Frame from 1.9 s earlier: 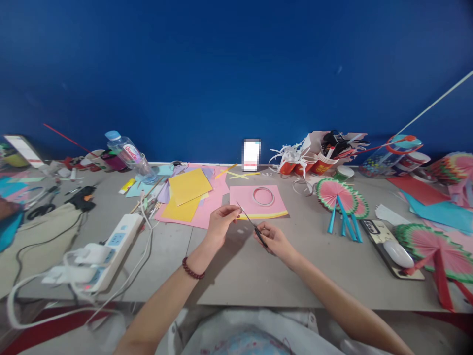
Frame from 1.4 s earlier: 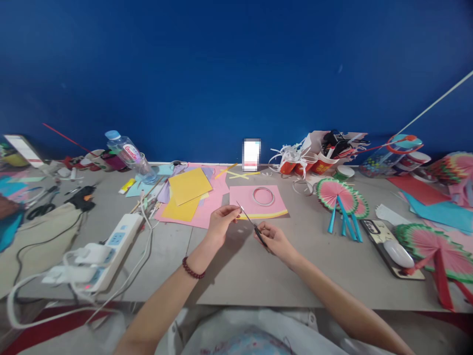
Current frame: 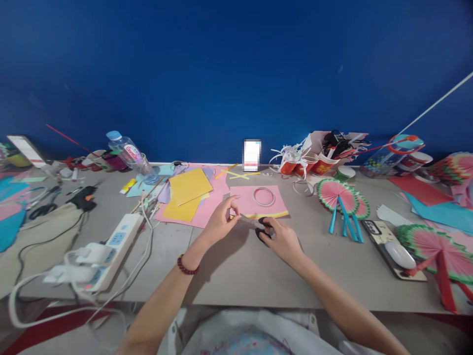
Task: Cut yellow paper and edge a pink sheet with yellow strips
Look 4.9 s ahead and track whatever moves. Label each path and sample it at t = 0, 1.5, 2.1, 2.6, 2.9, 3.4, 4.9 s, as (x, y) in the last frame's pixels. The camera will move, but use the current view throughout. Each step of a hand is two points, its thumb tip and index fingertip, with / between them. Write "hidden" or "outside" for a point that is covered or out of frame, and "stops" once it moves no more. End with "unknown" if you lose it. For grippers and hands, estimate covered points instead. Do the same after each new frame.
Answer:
black-handled scissors: (256, 225) (248, 207) (235, 205) stops
small piece of white tape: (238, 214) (229, 191) hidden hidden hidden hidden hidden
left hand: (239, 215)/(241, 197) (231, 206)/(229, 192) (232, 210)/(231, 195) (234, 212)/(233, 197) (234, 218)/(240, 201) (245, 230)/(251, 210) (243, 230)/(249, 206)
right hand: (263, 233)/(262, 225) (256, 211)/(255, 209) (241, 203)/(240, 206) (243, 209)/(244, 210) (254, 214)/(255, 217) (261, 217)/(260, 219) (260, 218)/(258, 222)

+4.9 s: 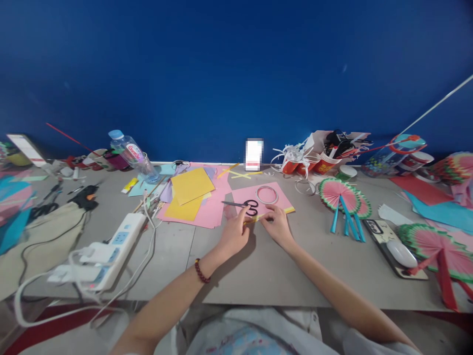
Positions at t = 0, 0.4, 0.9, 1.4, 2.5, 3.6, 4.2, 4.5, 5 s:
left hand: (245, 229)/(252, 206) (248, 233)/(258, 210) (252, 236)/(260, 212) (252, 237)/(260, 212) (253, 227)/(261, 217) (259, 223)/(255, 222) (256, 220)/(252, 221) (252, 225)/(255, 225) (249, 235)/(259, 225)
right hand: (262, 218)/(261, 221) (263, 218)/(261, 222) (264, 218)/(262, 221) (266, 227)/(258, 223) (262, 218)/(263, 220) (259, 221)/(261, 223) (267, 212)/(263, 213) (265, 202)/(258, 201) (250, 205)/(249, 208)

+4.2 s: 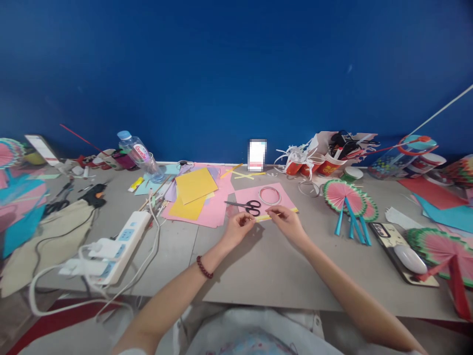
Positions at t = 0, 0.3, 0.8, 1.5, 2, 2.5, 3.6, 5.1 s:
black-handled scissors: (245, 206) (245, 206) (245, 207) (263, 202) (256, 220) stops
left hand: (258, 220)/(255, 222) (254, 225)/(258, 225) (252, 235)/(262, 225) (254, 216)/(252, 217) (248, 210)/(246, 212) (243, 208)/(242, 211) (241, 208)/(241, 210) (240, 207)/(239, 208)
right hand: (270, 212)/(266, 213) (268, 203)/(261, 202) (252, 205)/(252, 209) (259, 216)/(263, 211) (254, 230)/(260, 226) (255, 230)/(261, 227) stops

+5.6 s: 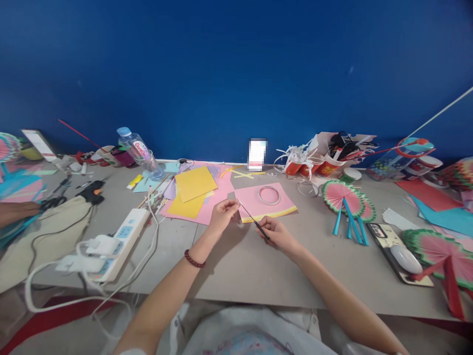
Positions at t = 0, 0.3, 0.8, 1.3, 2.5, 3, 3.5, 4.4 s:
black-handled scissors: (255, 222) (255, 221) (256, 222) (257, 222) (257, 222) (260, 210) (253, 205) (251, 209)
small piece of white tape: (238, 201) (238, 201) (238, 202) (239, 202) (238, 201) (230, 200) (237, 203) (249, 211)
left hand: (240, 206)/(239, 206) (240, 205)/(239, 207) (241, 205)/(239, 207) (242, 205)/(240, 207) (240, 206)/(239, 207) (231, 200)/(230, 202) (235, 209)/(240, 204) (243, 215)/(251, 210)
right hand: (254, 227)/(261, 228) (254, 227)/(262, 228) (254, 228)/(262, 229) (255, 227)/(264, 229) (255, 227)/(264, 229) (266, 218)/(268, 216) (261, 208)/(259, 206) (253, 211)/(252, 213)

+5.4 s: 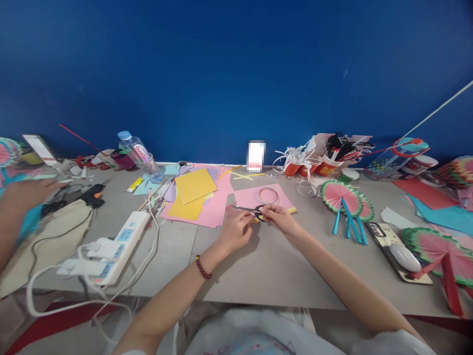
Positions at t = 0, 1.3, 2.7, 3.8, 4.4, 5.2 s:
left hand: (248, 226)/(259, 219) (254, 232)/(261, 227) (259, 232)/(263, 223) (260, 232)/(264, 223) (259, 234)/(264, 223) (231, 213)/(232, 213)
right hand: (261, 210)/(264, 213) (269, 218)/(270, 221) (268, 220)/(270, 222) (272, 217)/(270, 220) (274, 229)/(263, 221) (255, 215)/(246, 214)

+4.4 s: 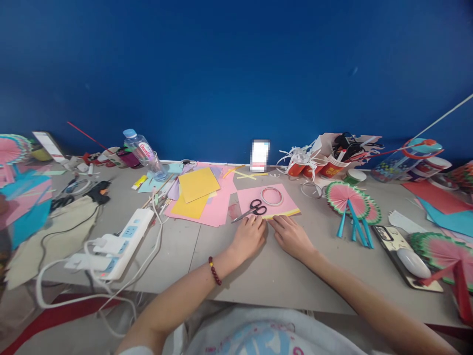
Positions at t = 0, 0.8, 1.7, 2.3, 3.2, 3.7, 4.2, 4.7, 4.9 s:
black-handled scissors: (251, 211) (249, 211) (237, 213) (251, 198) (246, 199) stops
left hand: (262, 234)/(267, 223) (234, 213)/(235, 213) (238, 219)/(231, 219) (254, 216)/(244, 194) (237, 201)/(242, 203) (251, 212)/(245, 209) (252, 213)/(244, 213) (249, 212)/(243, 212) (247, 211)/(242, 212)
right hand: (277, 229)/(266, 221) (258, 215)/(249, 214) (240, 212)/(238, 215) (259, 184)/(259, 186) (257, 186)/(256, 184) (254, 188)/(256, 187) (253, 190)/(256, 178) (252, 191)/(255, 192) (253, 191)/(255, 192)

